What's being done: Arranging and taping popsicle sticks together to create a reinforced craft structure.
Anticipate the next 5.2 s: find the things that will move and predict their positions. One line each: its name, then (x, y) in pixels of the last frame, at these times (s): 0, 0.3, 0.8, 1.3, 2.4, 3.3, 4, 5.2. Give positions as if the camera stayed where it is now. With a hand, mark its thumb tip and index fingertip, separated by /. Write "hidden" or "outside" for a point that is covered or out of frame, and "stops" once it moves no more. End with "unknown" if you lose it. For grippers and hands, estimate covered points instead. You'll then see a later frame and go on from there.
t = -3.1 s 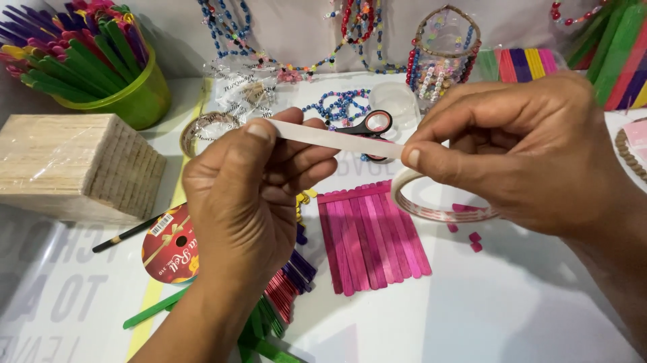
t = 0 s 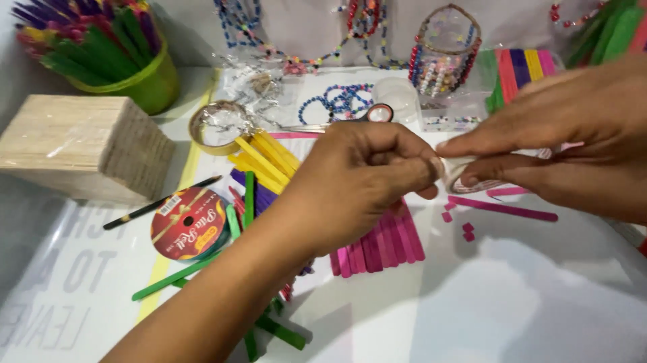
white double-sided tape roll: (495, 170) (500, 139) (478, 134) (345, 46) (351, 70) (363, 67) (372, 83) (402, 112)
black-handled scissors: (339, 125) (339, 125) (339, 125) (339, 125) (436, 103) (406, 165) (409, 165) (456, 158)
left hand: (431, 163)/(438, 175) (454, 154)/(458, 163) (448, 157)/(450, 158) (307, 72)/(311, 72) (332, 99)/(335, 102) (360, 105)/(359, 115) (370, 118)/(372, 125) (374, 142)/(372, 144)
right hand: (457, 177)/(435, 144) (482, 159)/(464, 94) (458, 148)/(466, 89) (570, 50)/(554, 38) (451, 142)/(473, 124) (437, 239)/(423, 186) (428, 239)/(427, 173) (485, 187)/(487, 171)

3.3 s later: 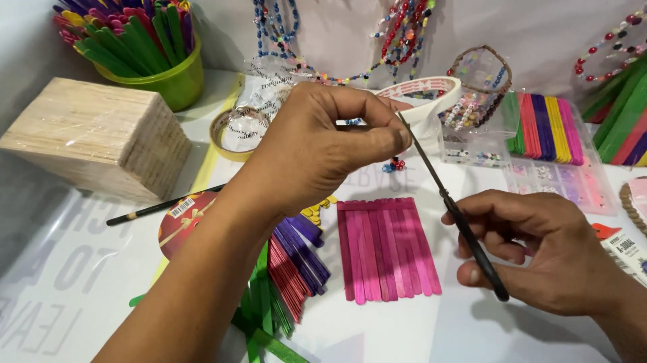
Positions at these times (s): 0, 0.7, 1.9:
white double-sided tape roll: (418, 100) (421, 115) (451, 148)
black-handled scissors: (449, 202) (455, 203) (485, 197)
left hand: (409, 136)/(406, 145) (414, 149)/(415, 156) (420, 174)/(415, 176)
right hand: (457, 276)/(447, 220) (448, 275)/(454, 208) (503, 226)/(505, 210)

